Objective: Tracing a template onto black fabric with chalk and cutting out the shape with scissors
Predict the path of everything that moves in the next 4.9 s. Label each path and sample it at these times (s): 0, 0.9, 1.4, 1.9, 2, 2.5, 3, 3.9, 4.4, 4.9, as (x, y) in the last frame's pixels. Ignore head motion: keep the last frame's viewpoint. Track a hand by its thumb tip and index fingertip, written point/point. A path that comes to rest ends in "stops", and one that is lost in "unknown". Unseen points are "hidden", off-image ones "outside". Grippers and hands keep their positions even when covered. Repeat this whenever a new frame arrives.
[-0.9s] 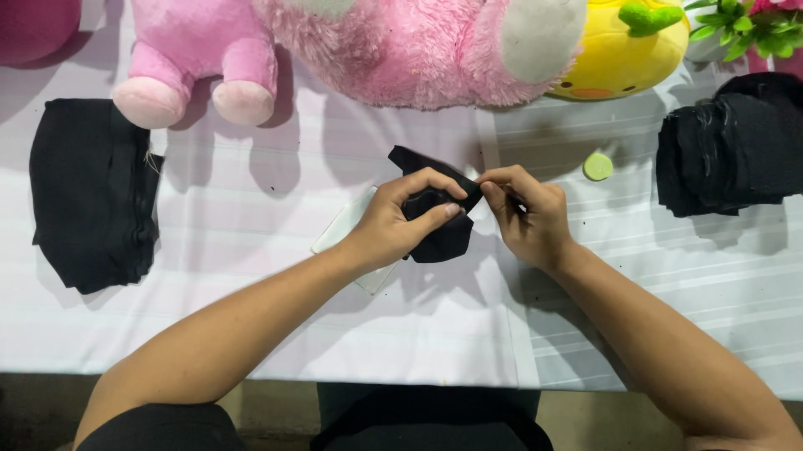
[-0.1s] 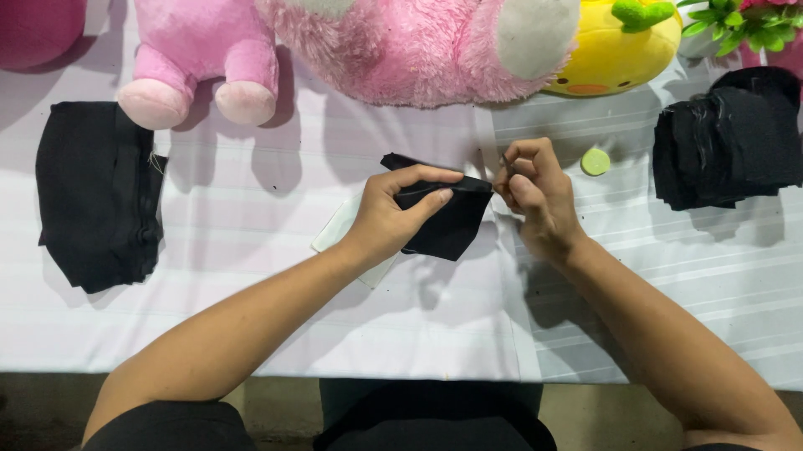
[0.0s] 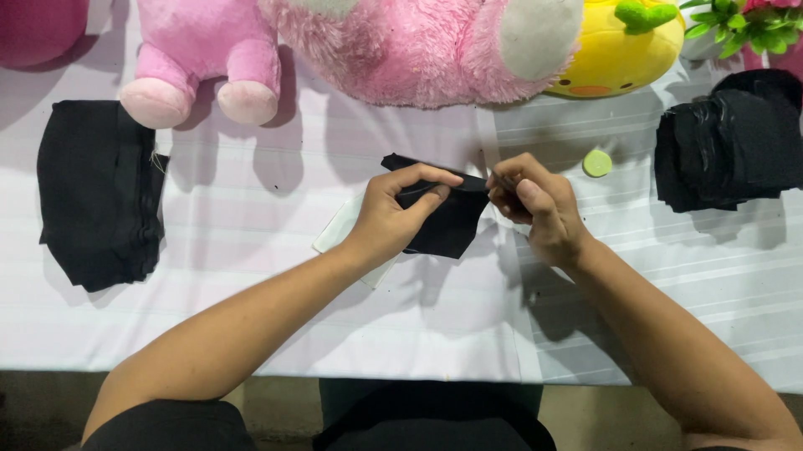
small metal thread snips: (504, 185) (473, 191) (465, 195) stops
left hand: (443, 191)/(459, 178) (451, 197)/(460, 170) (459, 209)/(467, 171) (458, 212)/(467, 173) (458, 212)/(467, 172) (459, 211)/(464, 172) (459, 211)/(465, 170) (460, 213)/(465, 171) stops
right hand: (518, 181)/(490, 181) (486, 188)/(480, 213) (476, 194)/(470, 215) stops

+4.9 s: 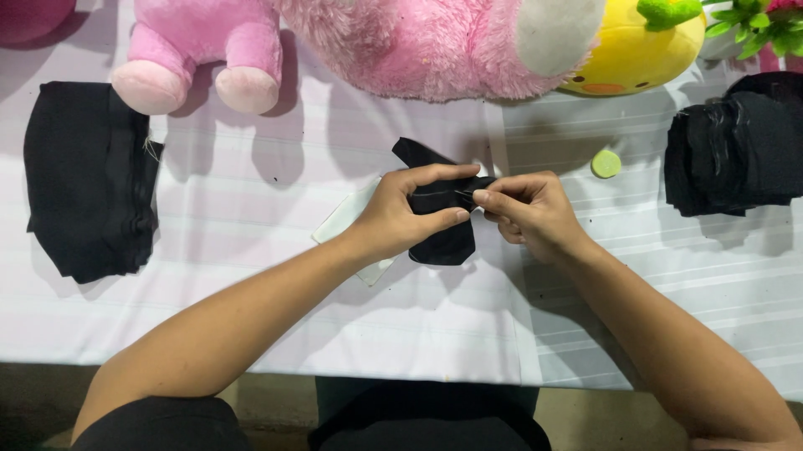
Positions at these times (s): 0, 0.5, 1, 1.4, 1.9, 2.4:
small metal thread snips: (469, 195) (465, 196) (514, 166) (506, 188) (513, 181) (506, 184)
left hand: (468, 217)/(475, 168) (468, 219)/(477, 169) (466, 215)/(475, 165) (460, 193)/(475, 165) (452, 183)/(461, 169) (461, 193)/(468, 191)
right hand: (481, 195)/(480, 212) (477, 197)/(480, 217) (508, 179)/(505, 181) (483, 184)/(484, 182) (495, 174)/(496, 181) (494, 184)/(498, 190)

